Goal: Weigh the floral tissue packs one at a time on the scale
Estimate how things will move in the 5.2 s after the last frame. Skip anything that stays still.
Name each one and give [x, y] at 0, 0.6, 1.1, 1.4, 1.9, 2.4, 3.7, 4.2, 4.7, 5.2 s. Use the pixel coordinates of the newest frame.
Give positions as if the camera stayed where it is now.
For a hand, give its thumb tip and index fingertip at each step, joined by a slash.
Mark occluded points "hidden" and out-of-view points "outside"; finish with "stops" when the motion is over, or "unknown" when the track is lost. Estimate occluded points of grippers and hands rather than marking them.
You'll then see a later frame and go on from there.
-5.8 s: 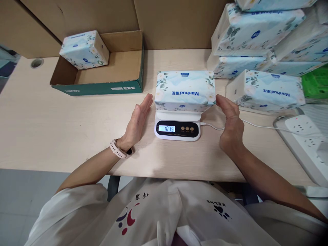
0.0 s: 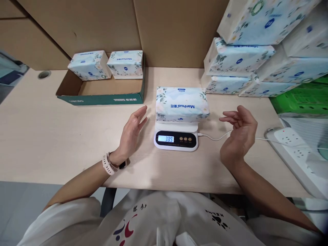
floral tissue pack: [264, 20] [264, 20] [264, 20] [264, 20] [264, 20] [264, 20] [264, 20] [257, 19] [255, 7] [179, 107]
left hand: [137, 116]/[146, 106] [134, 121]/[146, 105] [130, 118]/[150, 106] [132, 118]/[153, 108] [132, 120]/[153, 109] [140, 121]/[154, 106] [62, 63]/[49, 52] outside outside [165, 108]/[165, 88]
right hand: [241, 128]/[238, 107] [234, 129]/[230, 109] [232, 129]/[226, 109] [231, 129]/[230, 108] [220, 127]/[207, 110] [216, 122]/[214, 101] [122, 87]/[115, 62] [305, 26]/[298, 18] [270, 32]/outside [196, 132]/[202, 107]

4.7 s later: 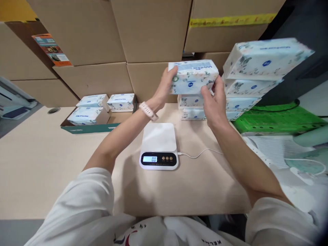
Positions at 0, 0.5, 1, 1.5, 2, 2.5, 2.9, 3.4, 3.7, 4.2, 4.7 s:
floral tissue pack: [193, 77] [158, 131] [159, 131] [159, 131] [159, 131] [159, 131] [159, 131] [159, 131] [159, 131] [150, 123] [108, 107]
left hand: [176, 65]/[182, 67] [145, 132]/[148, 118] [122, 134]/[137, 124] [123, 134]/[139, 125] [123, 135]/[139, 126] [125, 135]/[141, 127] [125, 135]/[141, 128] [124, 136]/[137, 125] [124, 136]/[137, 125] [128, 125]/[144, 115] [97, 104]/[91, 92]
right hand: [201, 89]/[206, 72] [173, 151]/[175, 131] [195, 149]/[195, 130] [196, 148]/[193, 130] [195, 148]/[191, 130] [196, 149]/[190, 130] [194, 149]/[189, 130] [184, 154]/[184, 131] [184, 154]/[185, 130] [163, 135]/[168, 115] [120, 109]/[122, 97]

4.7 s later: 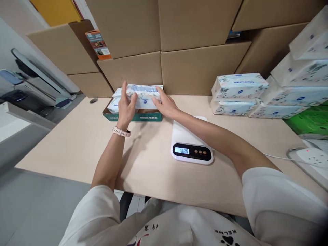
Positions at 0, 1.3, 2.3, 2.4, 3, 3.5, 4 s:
floral tissue pack: [239, 87] [234, 87] [196, 121] stops
left hand: [136, 93]/[129, 82] [217, 74]/[229, 77] [162, 130]/[164, 118] [162, 131]/[165, 118] [173, 145]/[170, 121] stops
right hand: [153, 99]/[154, 87] [256, 91]/[244, 83] [236, 142]/[233, 121] [236, 143]/[233, 122] [231, 141]/[231, 122] [232, 142]/[230, 124] [230, 143]/[228, 125]

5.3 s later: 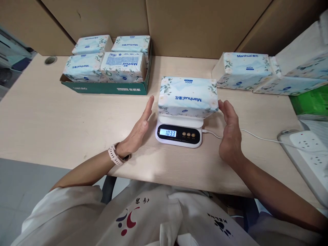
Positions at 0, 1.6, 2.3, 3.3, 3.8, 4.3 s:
floral tissue pack: [188, 97] [151, 36] [123, 23] stops
floral tissue pack: [242, 71] [242, 71] [242, 71] [224, 65] [189, 94] [185, 95]
left hand: [143, 123]/[153, 97] [115, 24]/outside [119, 20]/outside [218, 30]/[224, 47] [169, 80]/[183, 87] [152, 74]/[161, 91]
right hand: [226, 127]/[226, 102] [167, 50]/[186, 12] [153, 32]/[159, 10] unknown

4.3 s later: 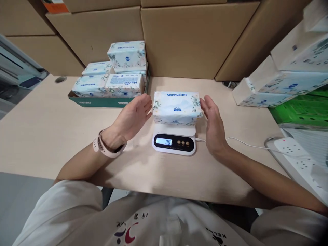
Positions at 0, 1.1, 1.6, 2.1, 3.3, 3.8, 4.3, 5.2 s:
floral tissue pack: [177, 107] [177, 107] [177, 107] [177, 107] [121, 69] stops
floral tissue pack: [317, 16] [317, 16] [317, 16] [317, 16] [317, 16] [270, 45] [237, 66] [179, 109]
left hand: [149, 91]/[156, 104] [150, 94]/[142, 106] unknown
right hand: [211, 108]/[204, 93] [216, 109]/[207, 92] [216, 111]/[206, 94] [205, 111]/[199, 98] unknown

